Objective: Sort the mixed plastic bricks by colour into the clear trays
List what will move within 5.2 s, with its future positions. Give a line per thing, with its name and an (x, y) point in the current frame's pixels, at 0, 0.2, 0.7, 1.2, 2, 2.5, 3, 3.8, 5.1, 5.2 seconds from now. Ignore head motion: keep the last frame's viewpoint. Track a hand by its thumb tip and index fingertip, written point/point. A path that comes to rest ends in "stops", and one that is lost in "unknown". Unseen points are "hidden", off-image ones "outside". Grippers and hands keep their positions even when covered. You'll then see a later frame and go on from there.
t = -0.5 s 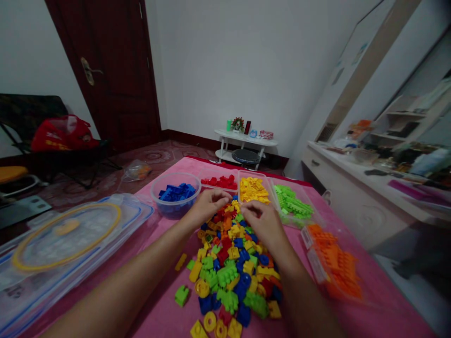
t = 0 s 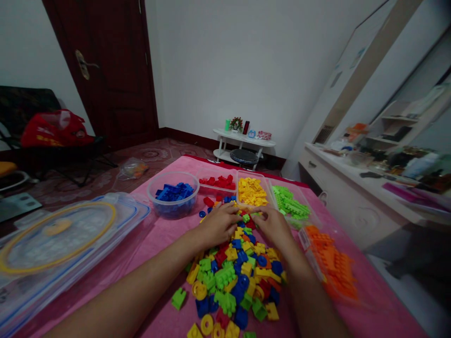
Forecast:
handful of green bricks: hidden hidden hidden (231, 211) (233, 219) (236, 213) (293, 192) hidden hidden hidden
left hand: (236, 226)/(245, 224) (237, 225)/(242, 229) (235, 229)/(243, 229) (228, 213)/(236, 209) (234, 201)/(242, 205) (249, 210)/(257, 209) (290, 323)/(296, 302) (256, 255)/(257, 229) (220, 214)/(225, 216) (225, 210)/(234, 207)
right hand: (255, 216)/(252, 213) (278, 202)/(278, 196) (266, 224)/(259, 217) (260, 223)/(256, 221) (242, 210)/(241, 203) (240, 208)/(233, 209) (294, 178)/(290, 183) (259, 197)/(257, 196) (246, 215)/(246, 211) (242, 209)/(242, 207)

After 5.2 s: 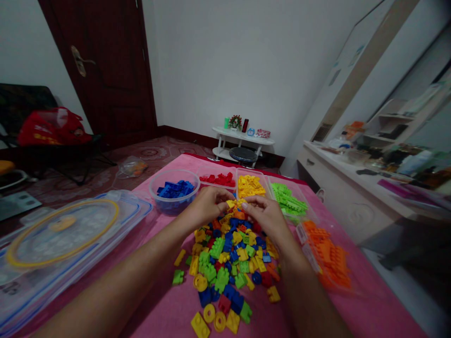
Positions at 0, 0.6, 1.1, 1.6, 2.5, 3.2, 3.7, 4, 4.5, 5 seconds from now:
small bunch of orange bricks: hidden hidden hidden hidden hidden (218, 203) (238, 208) (292, 213) hidden hidden
left hand: (226, 207)/(235, 203) (227, 206)/(233, 200) (226, 210)/(227, 200) (219, 224)/(226, 212) unknown
right hand: (242, 205)/(243, 204) (236, 206)/(236, 206) (247, 201)/(244, 195) (247, 223)/(245, 214) (258, 233)/(251, 229) (234, 216)/(233, 211) (235, 215)/(235, 206) (293, 216)/(292, 209) (280, 234)/(274, 225) (231, 240)/(226, 226)

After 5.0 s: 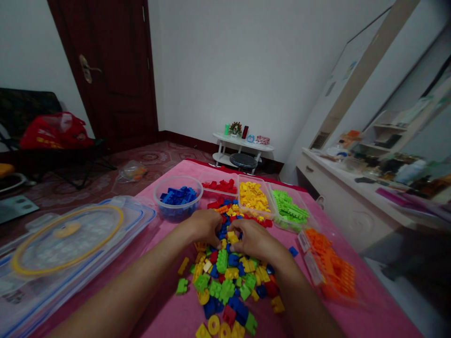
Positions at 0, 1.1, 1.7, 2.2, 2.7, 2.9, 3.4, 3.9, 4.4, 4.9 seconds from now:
handful of red bricks: hidden hidden hidden hidden hidden (260, 227) (261, 224) (235, 225) hidden hidden
left hand: (219, 248)/(218, 236) (238, 232)/(242, 232) (227, 214)/(222, 200) (230, 210)/(227, 219) (224, 227)/(228, 220) (227, 239)/(227, 231) (220, 227)/(227, 229) (240, 208)/(248, 218) (236, 175)/(233, 174) (234, 207)/(228, 205)
right hand: (234, 248)/(229, 234) (268, 207)/(269, 198) (259, 233)/(249, 225) (266, 230)/(265, 228) (261, 231)/(257, 218) (262, 232)/(258, 225) (259, 225)/(260, 223) (237, 222)/(238, 214) (268, 205)/(266, 205) (258, 227)/(261, 221)

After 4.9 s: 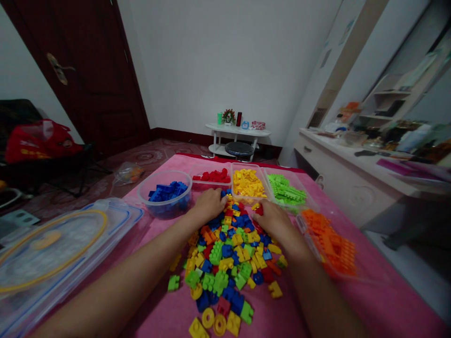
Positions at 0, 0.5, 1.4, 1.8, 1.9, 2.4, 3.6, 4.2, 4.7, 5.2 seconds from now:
handful of blue bricks: hidden hidden hidden hidden hidden (222, 198) (225, 209) hidden hidden hidden
small blue brick: hidden hidden hidden hidden hidden hidden hidden (217, 197) (212, 192) (204, 186)
left hand: (226, 196)/(221, 195) (225, 197)/(224, 193) (227, 196)/(226, 201) (226, 201)/(232, 200) (227, 201)/(231, 200) (220, 207)/(225, 210) (229, 191)/(235, 196) (202, 192)/(210, 191) (198, 213)/(203, 211) (203, 182)/(209, 176)
right hand: (253, 214)/(256, 207) (243, 214)/(243, 205) (242, 220)/(229, 208) (262, 210)/(255, 208) (271, 206)/(264, 205) (267, 225)/(263, 223) (236, 203)/(234, 192) (227, 205)/(222, 203) (218, 205)/(214, 201) (204, 193)/(205, 187)

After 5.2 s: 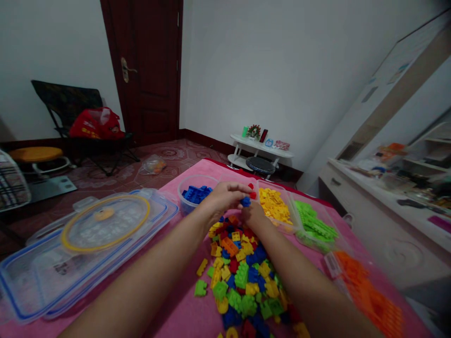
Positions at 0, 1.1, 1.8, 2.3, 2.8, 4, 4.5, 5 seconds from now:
square blue brick: (320, 275) (320, 275) (315, 262) (309, 253) (254, 226) hidden hidden hidden
left hand: (246, 197)/(252, 193) (223, 179)/(226, 180) (243, 208)/(246, 210) (256, 218)/(258, 218) unknown

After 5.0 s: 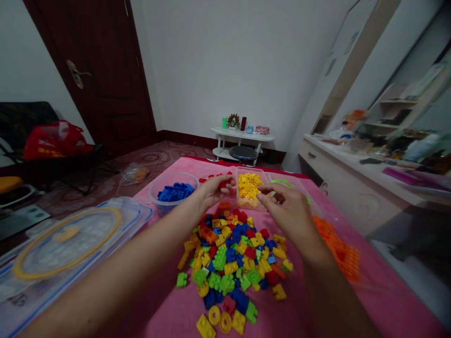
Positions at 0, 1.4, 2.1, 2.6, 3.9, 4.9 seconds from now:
clear tray of red bricks: (215, 177) (215, 177) (214, 182) (212, 190) stops
left hand: (234, 176)/(236, 176) (184, 208)/(188, 195) (169, 185)/(170, 184) (169, 197)/(173, 196) (225, 241)/(230, 238) (245, 208)/(244, 204)
right hand: (261, 195)/(258, 191) (234, 212)/(230, 212) (223, 199)/(217, 194) (227, 201)/(220, 200) (240, 238)/(235, 232) (244, 219)/(237, 213)

